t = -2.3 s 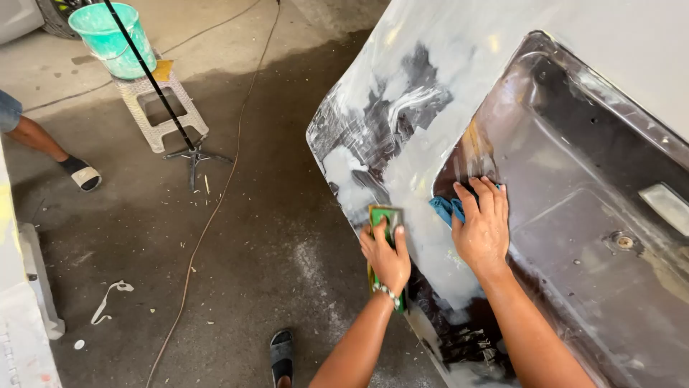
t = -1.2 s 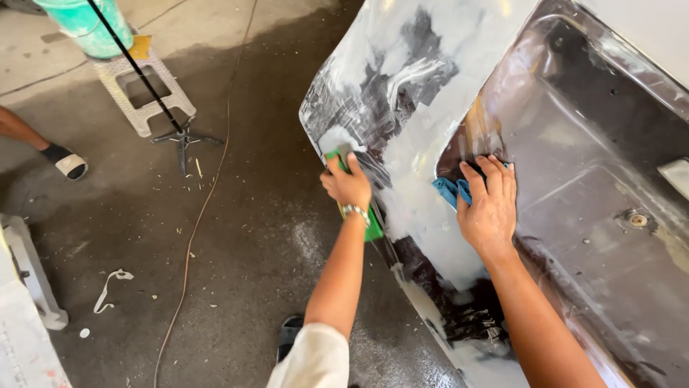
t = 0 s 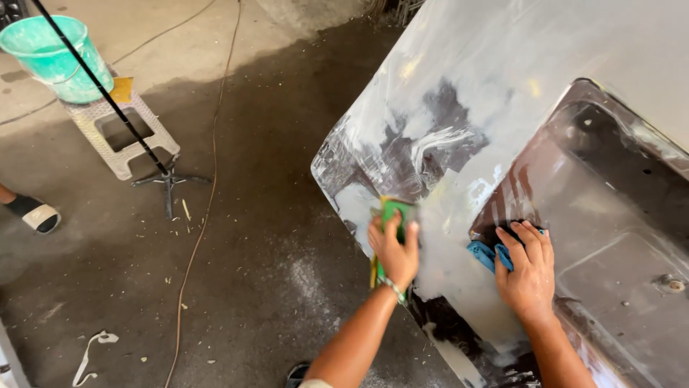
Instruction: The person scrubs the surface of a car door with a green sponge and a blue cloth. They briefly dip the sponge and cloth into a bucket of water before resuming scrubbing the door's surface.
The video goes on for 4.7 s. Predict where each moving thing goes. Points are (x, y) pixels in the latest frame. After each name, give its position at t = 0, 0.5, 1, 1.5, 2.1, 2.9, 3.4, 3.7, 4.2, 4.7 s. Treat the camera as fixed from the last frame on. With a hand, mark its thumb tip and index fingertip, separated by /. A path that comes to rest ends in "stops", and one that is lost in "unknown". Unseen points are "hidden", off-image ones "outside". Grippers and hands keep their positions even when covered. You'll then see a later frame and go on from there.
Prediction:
green sanding sponge block: (393, 239) (405, 243) (405, 211) (398, 204) (403, 211) (396, 184) (402, 192) (404, 190) (408, 175) (413, 173)
blue cloth: (491, 255) (486, 245) (491, 242) stops
left hand: (412, 218)/(398, 211) (426, 217)/(407, 207) (421, 179)/(401, 170) (409, 172)/(390, 158) (414, 178)/(391, 165) (407, 153)/(385, 142) (412, 162)/(391, 150) (416, 158)/(393, 142) (424, 151)/(401, 135) (432, 143)/(409, 128)

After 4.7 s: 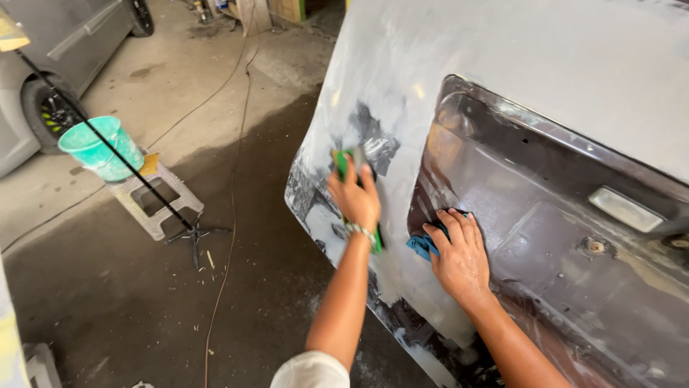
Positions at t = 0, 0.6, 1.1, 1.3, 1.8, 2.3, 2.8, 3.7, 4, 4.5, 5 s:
green sanding sponge block: (357, 196) (379, 225) (375, 196) (369, 180) (380, 193) (390, 195) (390, 185) (389, 160) (389, 211) (379, 229) (381, 209)
left hand: (367, 168)/(349, 158) (392, 201)/(374, 185) (389, 173)/(371, 157) (383, 157)/(366, 142) (398, 179)/(382, 161) (414, 191)/(401, 166) (417, 182)/(404, 155) (418, 150)/(406, 122) (416, 207)/(408, 179) (412, 222)/(407, 196) (411, 205)/(405, 179)
right hand: (436, 248)/(427, 225) (435, 247)/(428, 223) (434, 246)/(427, 222) (435, 245)/(427, 220) (435, 246)/(427, 219) (433, 242)/(427, 218) (435, 249)/(425, 218) (430, 243)/(425, 213) (429, 241)/(426, 212) (430, 232)/(431, 210) (429, 227)/(431, 208)

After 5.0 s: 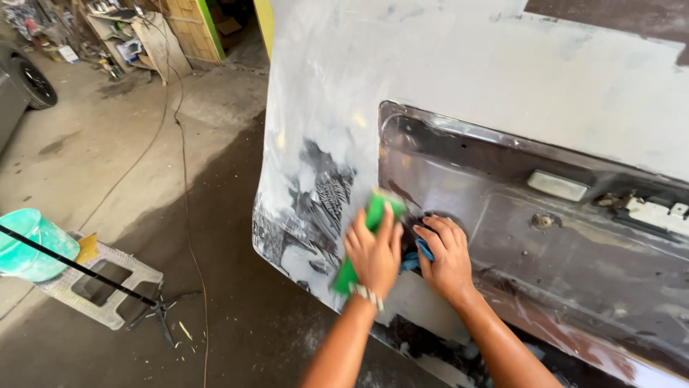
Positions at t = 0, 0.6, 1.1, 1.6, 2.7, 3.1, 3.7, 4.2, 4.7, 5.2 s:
green sanding sponge block: (370, 239) (368, 226) (370, 267) (374, 261) (374, 233) (371, 199) (370, 243) (371, 233) (363, 230) (360, 201)
left hand: (398, 228)/(386, 205) (394, 215)/(380, 192) (395, 257)/(380, 235) (397, 250)/(381, 227) (396, 217)/(381, 196) (396, 190)/(382, 167) (393, 239)/(379, 216) (397, 228)/(383, 204) (386, 218)/(371, 195) (387, 189)/(371, 165)

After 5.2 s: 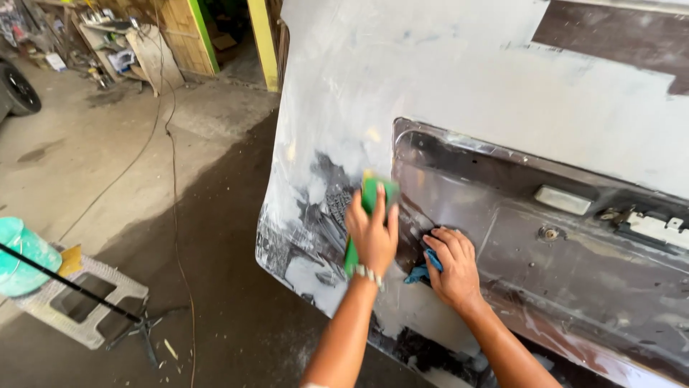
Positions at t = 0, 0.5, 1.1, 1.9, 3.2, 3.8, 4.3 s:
green sanding sponge block: (370, 219) (369, 207) (365, 194) (381, 251) (358, 286) (348, 292) (340, 310)
left hand: (397, 207)/(383, 183) (395, 194)/(381, 170) (390, 182)/(374, 158) (409, 243)/(396, 220) (377, 280)/(359, 260) (369, 289)/(352, 268) (361, 310)/(347, 286)
right hand: (428, 256)/(427, 237) (429, 255)/(428, 235) (429, 256)/(430, 237) (427, 256)/(427, 236) (398, 278)/(397, 272) (369, 229)/(373, 228) (449, 320)/(443, 286)

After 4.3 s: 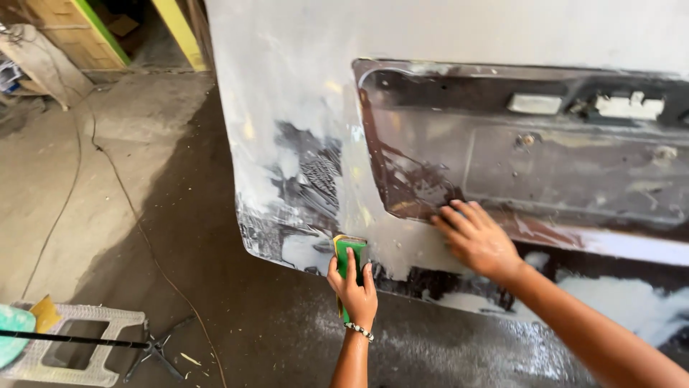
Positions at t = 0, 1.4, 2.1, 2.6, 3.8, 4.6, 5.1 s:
green sanding sponge block: (351, 273) (673, 308) outside outside outside outside outside
left hand: (369, 266)/(350, 249) (683, 319)/outside outside outside outside outside outside
right hand: (449, 244)/(435, 217) outside outside outside outside outside unknown

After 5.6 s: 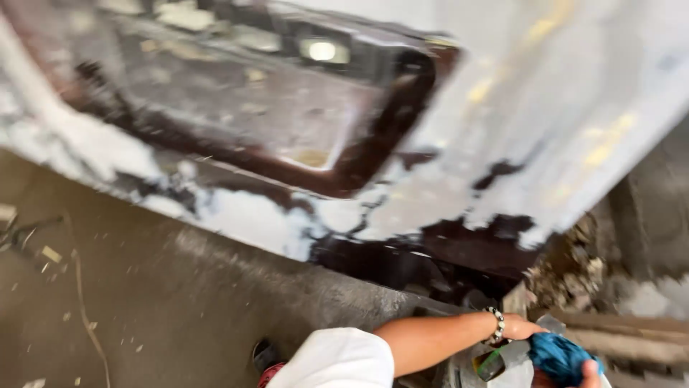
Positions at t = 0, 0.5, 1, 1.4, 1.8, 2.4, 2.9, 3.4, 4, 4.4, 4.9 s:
green sanding sponge block: (511, 358) (300, 197) (208, 161) (204, 155) (198, 149) (192, 153) (199, 160) (202, 167) (212, 171) (220, 185) (255, 152)
blue cloth: (562, 358) (313, 168) (183, 100) (175, 115) (161, 58) (167, 85) (148, 101) (231, 125) (155, 87) (199, 143) (260, 106)
left hand: (550, 336)/(552, 339) (291, 182)/(298, 176) (219, 152)/(194, 153) (216, 144)/(190, 148) (207, 140)/(187, 143) (199, 147)/(185, 150) (200, 153)/(189, 157) (205, 156)/(192, 163) (214, 161)/(199, 167) (209, 176)/(201, 184) (270, 147)/(246, 140)
right hand: (562, 382)/(568, 365) (330, 159)/(318, 142) (177, 69)/(153, 55) (180, 111)/(166, 95) (165, 36)/(136, 31) (172, 74)/(155, 64) (152, 106)/(144, 97) (241, 128)/(224, 120) (159, 97)/(142, 81) (214, 153)/(196, 147) (267, 114)/(252, 105)

